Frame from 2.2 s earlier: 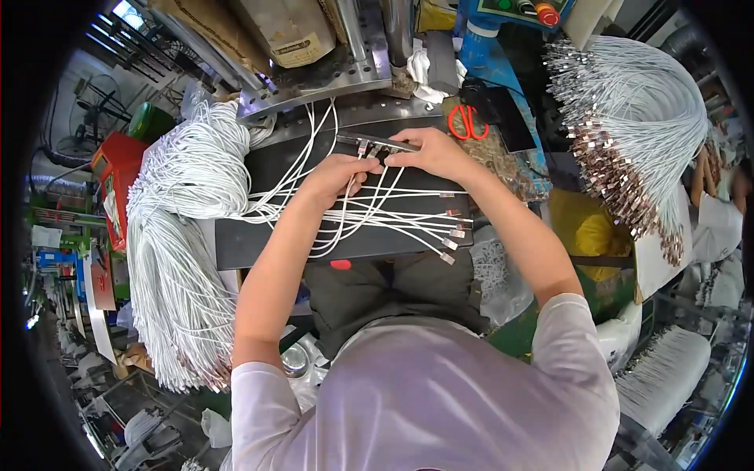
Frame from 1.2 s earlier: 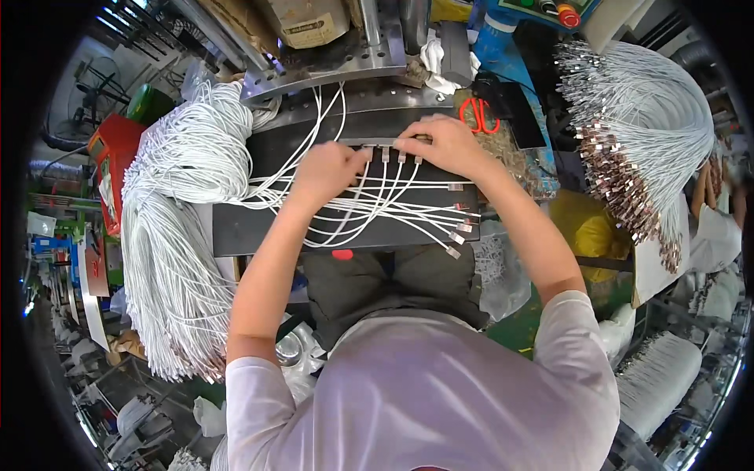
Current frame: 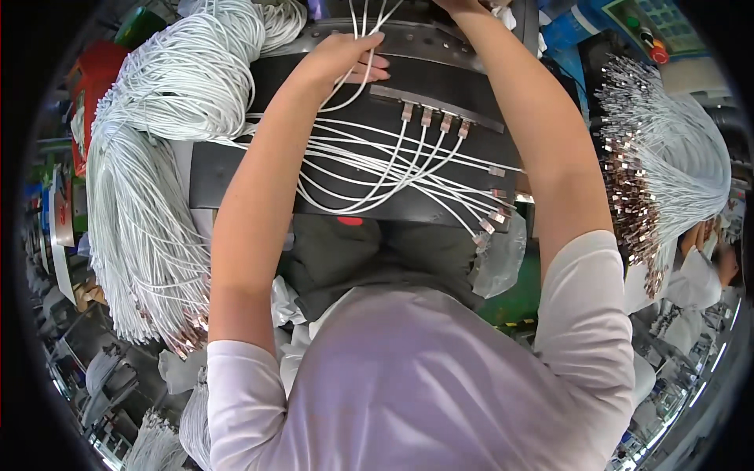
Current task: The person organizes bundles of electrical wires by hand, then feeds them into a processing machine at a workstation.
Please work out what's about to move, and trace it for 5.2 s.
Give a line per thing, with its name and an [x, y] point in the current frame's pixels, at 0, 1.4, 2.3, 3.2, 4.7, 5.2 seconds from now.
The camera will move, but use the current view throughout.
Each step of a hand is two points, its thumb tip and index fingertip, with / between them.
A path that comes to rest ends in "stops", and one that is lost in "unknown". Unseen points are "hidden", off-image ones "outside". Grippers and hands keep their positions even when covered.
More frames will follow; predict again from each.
set of four white cables: [412, 165] [375, 59] [363, 60] [369, 62] stops
white plastic molding runner: hidden [421, 73] [421, 73] [421, 73] [404, 69] hidden
left hand: [376, 33]/[377, 47] [413, 83]/[387, 88] [363, 11]/outside [266, 212]/[280, 207] [440, 184]/[459, 156] [290, 121]/[293, 113]
right hand: outside outside [379, 8]/outside [447, 242]/[443, 240] [426, 77]/[422, 64] [501, 254]/[503, 254]

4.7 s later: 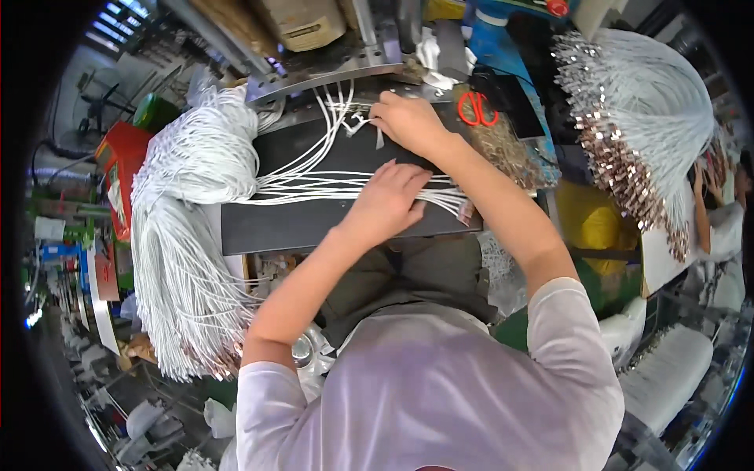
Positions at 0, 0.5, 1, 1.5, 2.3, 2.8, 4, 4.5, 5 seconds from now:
metal jig bar: [359, 107] [359, 107] [359, 107] [359, 107] [359, 107] [376, 114] [381, 127] [386, 122] [388, 121]
set of four white cables: hidden hidden [353, 161] [353, 162] [359, 226] [364, 174] [378, 180] [371, 183] [371, 185]
left hand: [413, 204]/[421, 176] [290, 180]/[291, 173] [333, 164]/[327, 163] [336, 168]/[329, 158] [384, 169]/[395, 178] [372, 134]/[379, 141] [392, 147]/[390, 158] [379, 145]/[385, 154] [378, 139]/[385, 152]
right hand: [379, 121]/[374, 112] [516, 266]/[520, 265] [383, 171]/[376, 151] [386, 165]/[390, 157] [376, 143]/[364, 143] [398, 138]/[395, 118] [397, 142]/[394, 131] [397, 143]/[399, 131] [399, 144]/[400, 127]

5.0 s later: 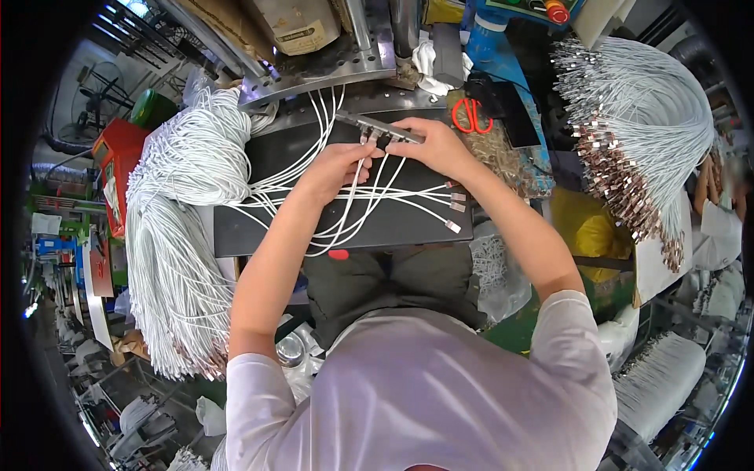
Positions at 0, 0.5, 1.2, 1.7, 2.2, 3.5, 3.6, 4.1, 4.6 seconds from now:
metal jig bar: hidden hidden hidden hidden [344, 90] [370, 116] stops
metal jig bar: [381, 127] [382, 130] [381, 144] [381, 147] [381, 147] hidden hidden hidden hidden
set of four white cables: [325, 130] [325, 130] [325, 130] [317, 113] hidden hidden hidden hidden hidden
set of four white cables: [363, 191] [368, 189] [379, 197] [379, 197] [379, 197] [333, 122] [334, 123] [334, 128] [329, 129]
white plastic molding runner: hidden hidden hidden hidden [335, 99] [367, 128] stops
left hand: [370, 145]/[377, 157] [368, 144]/[374, 156] [333, 136]/[335, 144] [332, 109]/[338, 119] [166, 165]/[168, 179] [339, 84]/[340, 90] [330, 81]/[328, 78] [319, 83]/[313, 61] [335, 157]/[341, 154]
right hand: [392, 150]/[394, 132] [391, 151]/[391, 135] [395, 133]/[399, 119] [347, 34]/[353, 26] [357, 80]/[367, 75] [341, 39]/[349, 24] [341, 57]/[348, 37] [327, 84]/[331, 60] [422, 98]/[424, 86]

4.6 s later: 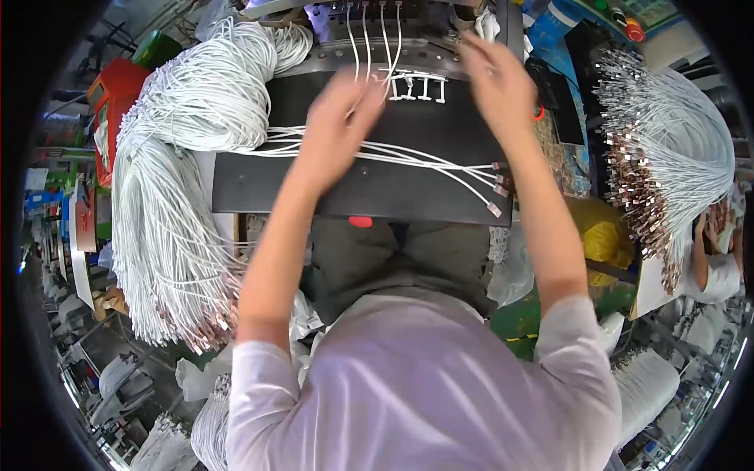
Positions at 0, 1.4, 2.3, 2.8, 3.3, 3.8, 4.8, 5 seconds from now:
metal jig bar: [418, 73] [418, 73] [418, 73] [418, 73] [418, 73] [402, 84] [426, 91] [426, 92]
set of four white cables: [451, 167] [451, 167] [451, 167] [446, 149] [378, 202] [390, 151] [402, 159] [397, 163]
white plastic molding runner: [416, 86] [416, 86] [534, 254] hidden hidden hidden hidden hidden
left hand: [377, 111]/[382, 109] [286, 219]/[301, 221] [303, 136]/[311, 130] [432, 153]/[426, 142] [399, 172]/[409, 185] [408, 110]/[417, 113] [428, 124]/[432, 133] [417, 123]/[421, 133]
right hand: [480, 69]/[482, 57] [455, 229]/[449, 225] [542, 234]/[533, 238] [471, 160]/[469, 140] [416, 111]/[409, 101] [441, 109]/[436, 85] [444, 111]/[436, 100] [446, 116]/[440, 102]

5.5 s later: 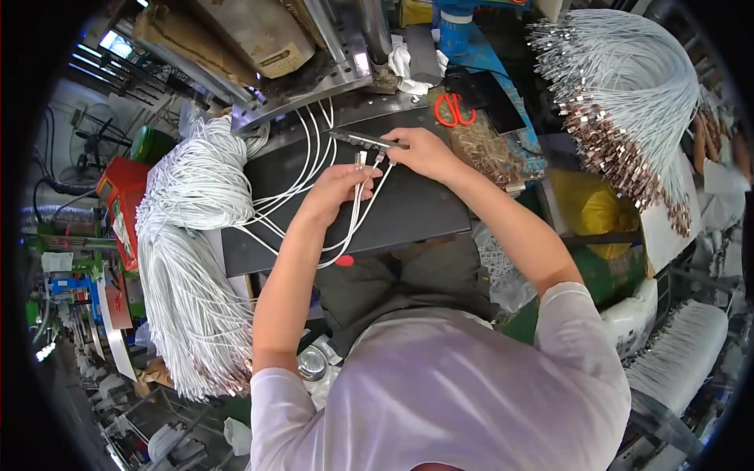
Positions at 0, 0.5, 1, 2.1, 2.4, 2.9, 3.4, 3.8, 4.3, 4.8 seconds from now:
metal jig bar: [369, 140] [375, 138] [374, 144] [381, 154] [380, 156] [380, 156] [380, 156] [380, 156] hidden hidden
set of four white cables: [319, 146] [319, 146] [319, 146] [319, 146] [321, 135] [309, 135] [147, 192] hidden hidden hidden
set of four white cables: [359, 205] [361, 206] [367, 203] [373, 208] [373, 208] [373, 208] [373, 208] [374, 207] [322, 149] [320, 139]
white plastic molding runner: hidden hidden hidden hidden hidden hidden [319, 95] [355, 134] stops
left hand: [368, 169]/[377, 176] [367, 166]/[375, 172] [366, 163]/[373, 172] [346, 158]/[343, 169] [324, 103]/[326, 113] [321, 117]/[333, 123] [160, 180]/[163, 189] [360, 228]/[359, 218] [346, 158]/[334, 169] [321, 83]/[317, 100]
right hand: [393, 153]/[383, 143] [389, 157]/[392, 145] [388, 167]/[389, 151] [397, 146]/[401, 140] [378, 107]/[378, 98] [333, 61]/[340, 54] [329, 75]/[337, 66] [409, 145]/[400, 128] [346, 83]/[347, 73] [323, 66]/[331, 56]

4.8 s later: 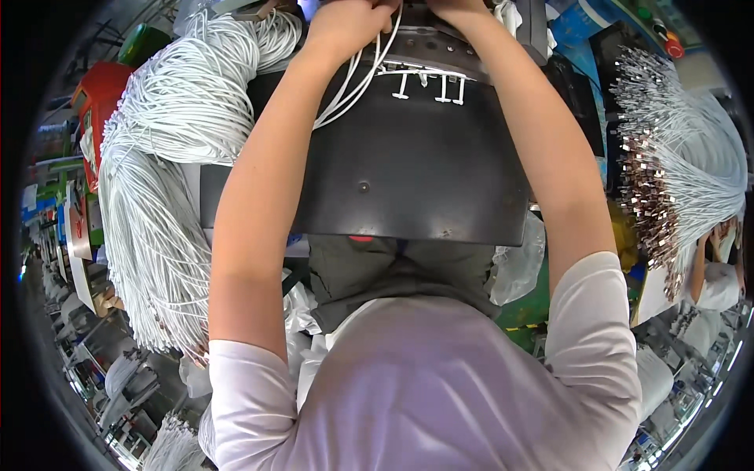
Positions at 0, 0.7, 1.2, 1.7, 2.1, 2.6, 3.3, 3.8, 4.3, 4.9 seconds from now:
white plastic molding runner: [429, 85] [429, 85] [429, 85] [429, 85] [429, 85] [429, 85] [531, 255] hidden hidden hidden
large bundle of white cables: [177, 112] [177, 112] [177, 112] [177, 112] [177, 112] [177, 112] [177, 112] [177, 112] [162, 112] [151, 111]
left hand: [393, 0]/[375, 20] [355, 17]/[353, 0] [332, 229]/[346, 240] [281, 224]/[289, 227] [289, 223]/[298, 228] [332, 230]/[350, 245] outside [106, 400]/[77, 330] [255, 105]/[252, 92] [211, 117]/[210, 102]
right hand: outside [391, 12]/[402, 1] [585, 173]/[571, 169] [469, 235]/[458, 236] [471, 236]/[461, 237] [427, 250]/[419, 252] [536, 248]/[532, 246] [505, 206]/[493, 196] [298, 75]/[306, 42] [252, 85]/[260, 47]

